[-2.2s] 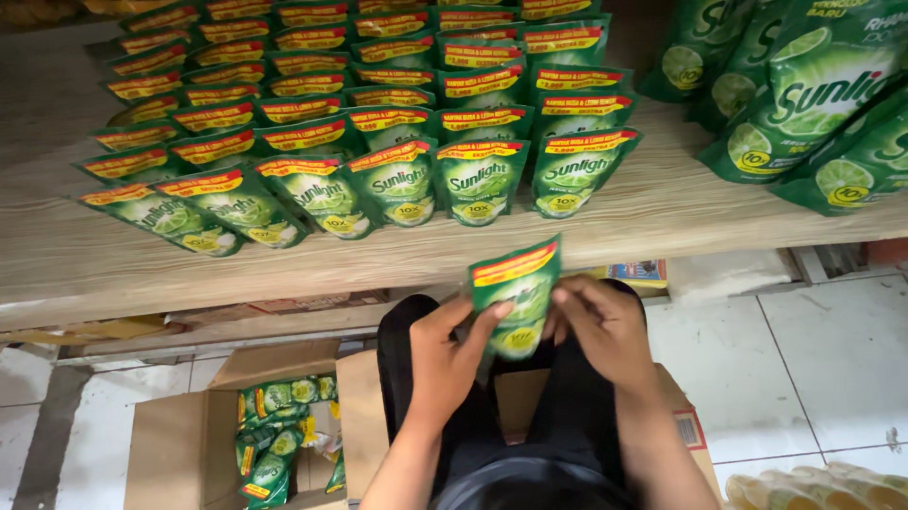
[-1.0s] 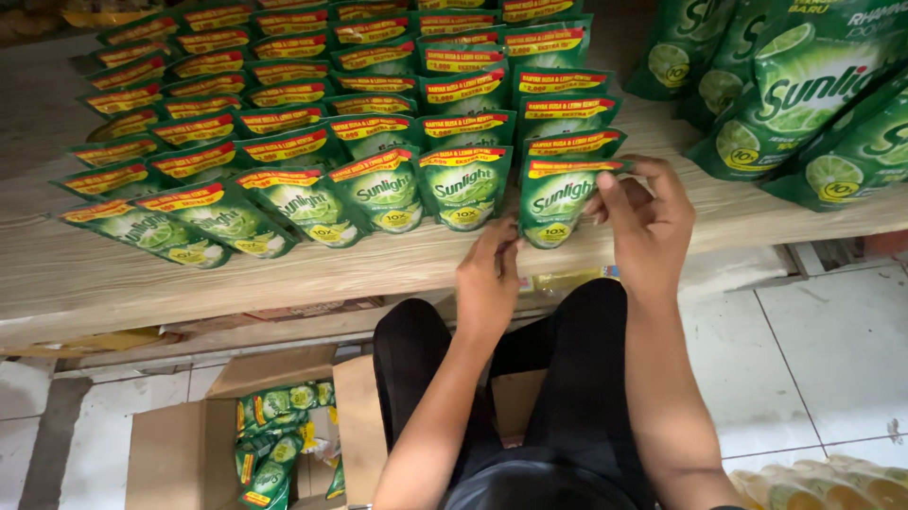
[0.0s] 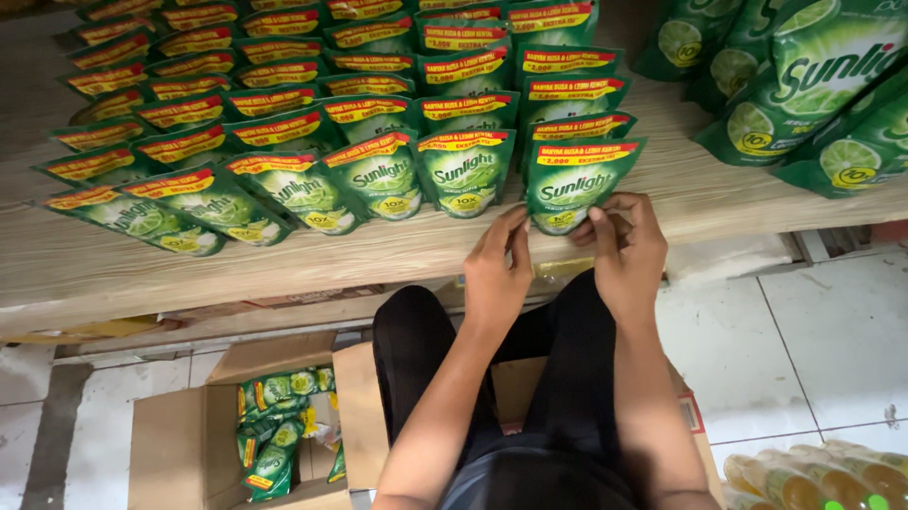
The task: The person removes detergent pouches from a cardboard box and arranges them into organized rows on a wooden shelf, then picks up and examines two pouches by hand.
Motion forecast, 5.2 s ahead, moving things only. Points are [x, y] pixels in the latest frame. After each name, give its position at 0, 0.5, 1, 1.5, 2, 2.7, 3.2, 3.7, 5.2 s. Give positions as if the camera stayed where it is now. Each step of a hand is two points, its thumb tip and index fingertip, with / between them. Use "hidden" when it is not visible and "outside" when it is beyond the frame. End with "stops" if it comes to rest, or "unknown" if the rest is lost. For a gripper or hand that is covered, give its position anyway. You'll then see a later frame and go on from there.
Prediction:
small green Sunlight pouch: [338, 463] [338, 463] [338, 463] [338, 463] [358, 433] [308, 406] [315, 398] [303, 393] [469, 274]
small green Sunlight pouch: hidden hidden hidden hidden [227, 467] [227, 467] [270, 455] [260, 453] [394, 356]
left hand: [524, 227]/[520, 208] [525, 229]/[519, 200] [387, 368]/[385, 353] [343, 451]/[324, 439] [353, 450]/[353, 450] [264, 456]/[255, 454] [295, 442]/[269, 456] [276, 452]/[275, 433] [389, 339]/[399, 349]
right hand: [594, 210]/[600, 206] [586, 225]/[615, 193] [424, 323]/[431, 297] [327, 418]/[303, 400] [336, 416]/[323, 398] [319, 411]/[322, 407] [324, 402]/[324, 394] [317, 392]/[317, 390] [521, 258]/[495, 262]

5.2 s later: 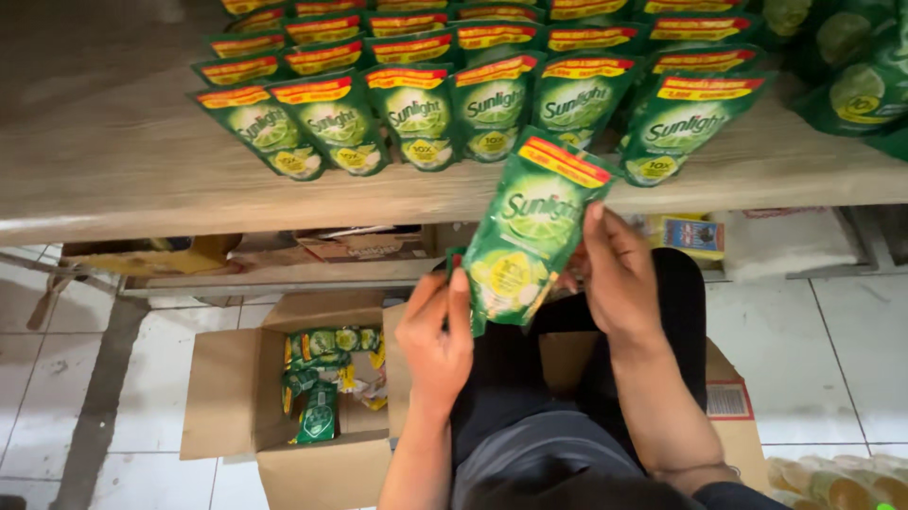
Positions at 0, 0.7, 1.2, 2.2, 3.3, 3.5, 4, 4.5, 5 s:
small green Sunlight pouch: [536, 227] [519, 230] [565, 237] [577, 146] [580, 128] stops
small green Sunlight pouch: [465, 290] [504, 308] [491, 274] [481, 262] [499, 234] [497, 212] [499, 222] [460, 227] [489, 144]
left hand: [458, 278]/[464, 291] [476, 258]/[494, 287] [494, 285]/[494, 283] [481, 268]/[489, 248] [481, 212]/[470, 174] [472, 229]/[449, 185] [475, 272]/[483, 260] [469, 255]/[464, 238] [483, 179]/[450, 150]
right hand: [587, 217]/[558, 221] [552, 291]/[531, 247] [557, 290]/[558, 258] [611, 117]/[602, 105] [529, 278]/[514, 250] [544, 253]/[517, 242] [543, 256]/[536, 267] [514, 239]/[514, 237] [512, 219]/[517, 173]

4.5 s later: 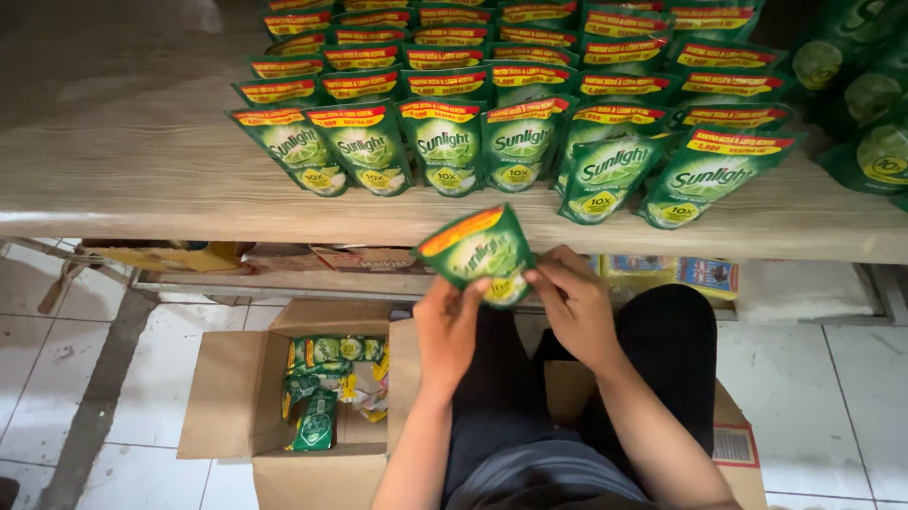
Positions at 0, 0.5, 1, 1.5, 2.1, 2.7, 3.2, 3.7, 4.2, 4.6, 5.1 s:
small green Sunlight pouch: [481, 256] [516, 179] [522, 161] [527, 148] stops
small green Sunlight pouch: [315, 422] [315, 422] [315, 422] [315, 422] [315, 422] [315, 422] [333, 412] [375, 387] [382, 368] [381, 349] [365, 337]
small green Sunlight pouch: hidden hidden hidden hidden hidden hidden hidden [286, 415] [307, 412] [318, 411] [344, 396]
left hand: [486, 283]/[482, 266] [506, 209]/[477, 180] [491, 211]/[476, 175] [476, 202]/[480, 180] [380, 299]/[377, 284] [354, 410]/[319, 408] [357, 423]/[351, 416] [368, 407]/[349, 388] [315, 420]/[311, 422] [316, 434]/[317, 429] [327, 411]/[325, 398]
right hand: [532, 271]/[531, 269] [531, 253]/[541, 208] [515, 253]/[523, 209] [518, 251]/[522, 213] [447, 285]/[439, 270] [394, 399]/[381, 380] [398, 395]/[390, 384] [396, 392]/[386, 377] [389, 370]/[398, 359] [385, 353]/[396, 355] [366, 339]/[377, 342]

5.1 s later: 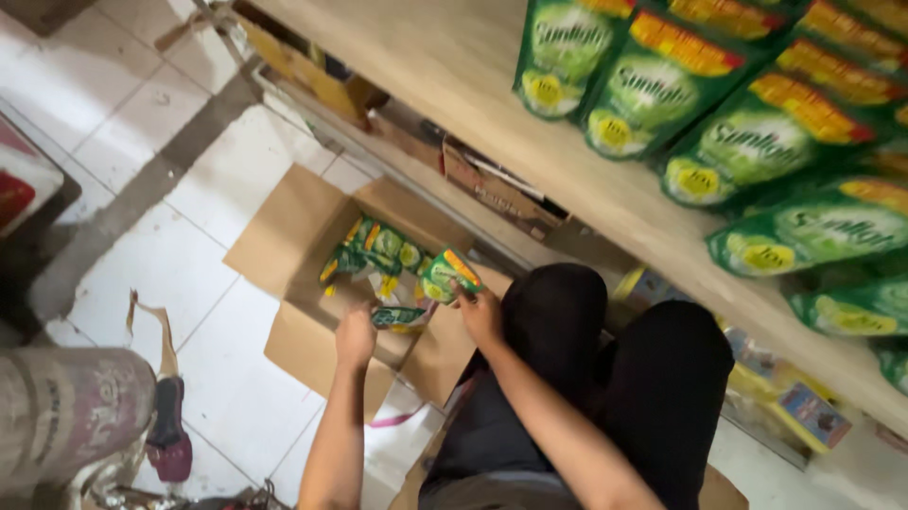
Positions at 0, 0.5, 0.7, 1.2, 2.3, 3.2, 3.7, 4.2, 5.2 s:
small green Sunlight pouch: [450, 278] [460, 244] [457, 244] [457, 163] [454, 248] [546, 296] [501, 304] [388, 347] outside
small green Sunlight pouch: [396, 316] [394, 258] [401, 260] [377, 209] [362, 188] [418, 204] [300, 238] [280, 272] [404, 448]
left hand: [372, 318]/[375, 305] [380, 271]/[386, 251] [377, 254]/[388, 238] [347, 208]/[359, 190] [386, 154]/[399, 154] [421, 185]/[440, 179] [351, 206]/[362, 197] [315, 236]/[327, 233] [437, 354]/[454, 363]
right hand: [449, 279]/[454, 286] [457, 251]/[455, 259] [455, 246]/[458, 259] [462, 178]/[456, 185] [477, 254]/[479, 238] [563, 297]/[564, 279] [526, 310]/[532, 289] [418, 356]/[423, 340] outside/[553, 489]

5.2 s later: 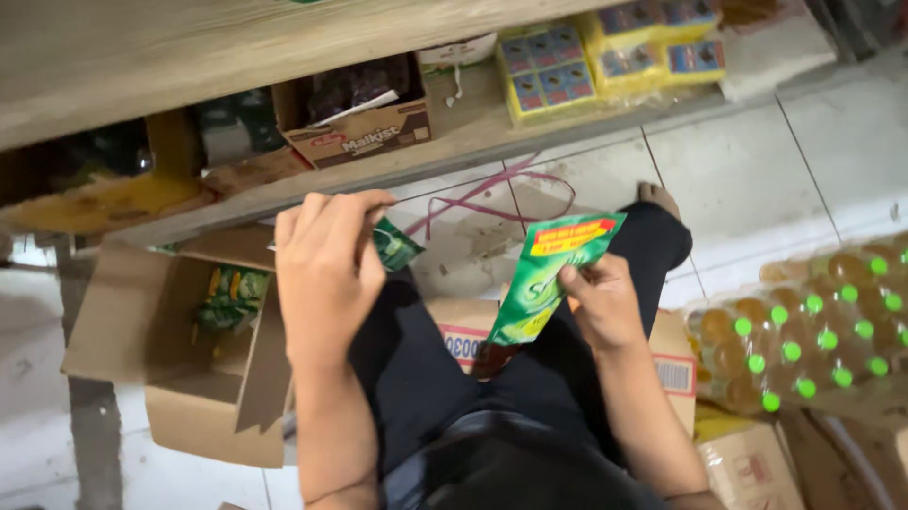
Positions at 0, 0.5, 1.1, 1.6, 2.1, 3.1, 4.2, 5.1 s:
small green Sunlight pouch: [550, 276] [504, 271] [551, 287] [539, 299] [527, 303] [453, 266] [347, 187] [299, 93]
small green Sunlight pouch: [393, 245] [488, 241] [582, 249] [567, 264] [549, 277] [421, 241] [295, 150] [176, 122]
left hand: [375, 214]/[386, 201] [489, 217]/[509, 183] [589, 236]/[616, 214] [560, 254]/[585, 229] [549, 261]/[567, 236] [425, 228]/[428, 202] [303, 217]/[292, 186] [250, 171]/[221, 132]
right hand: [563, 267]/[552, 252] [519, 276]/[509, 257] [569, 287]/[558, 276] [554, 294]/[542, 283] [538, 292]/[528, 285] [461, 254]/[452, 246] [356, 166]/[341, 161] [305, 100]/[311, 67]

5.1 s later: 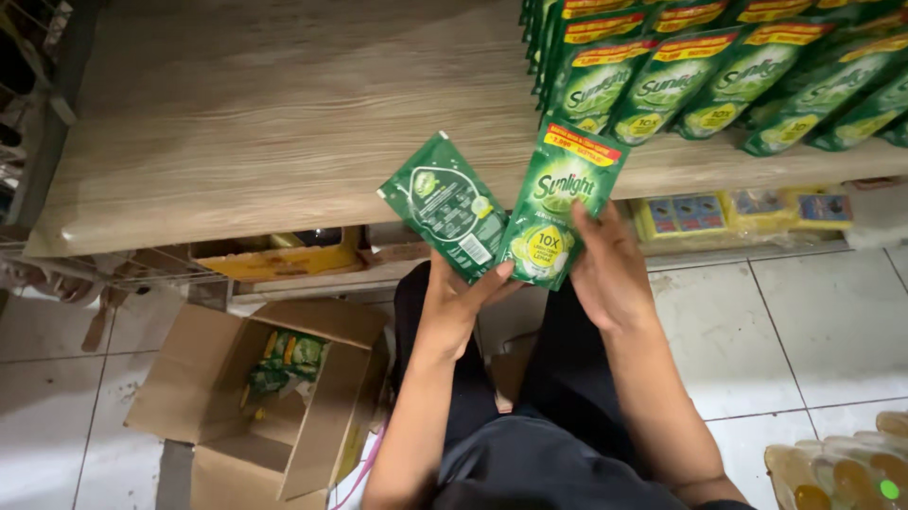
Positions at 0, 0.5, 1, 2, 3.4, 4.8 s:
small green Sunlight pouch: [562, 203] [543, 201] [561, 211] [872, 498] outside outside
small green Sunlight pouch: [447, 207] [419, 214] [437, 209] [829, 401] outside outside
left hand: [505, 267]/[474, 219] [483, 259]/[448, 224] [492, 262]/[464, 230] [849, 486]/[852, 460] outside outside
right hand: [574, 213]/[575, 179] [523, 290]/[554, 186] [563, 282]/[573, 209] outside outside [286, 454]/[232, 450]

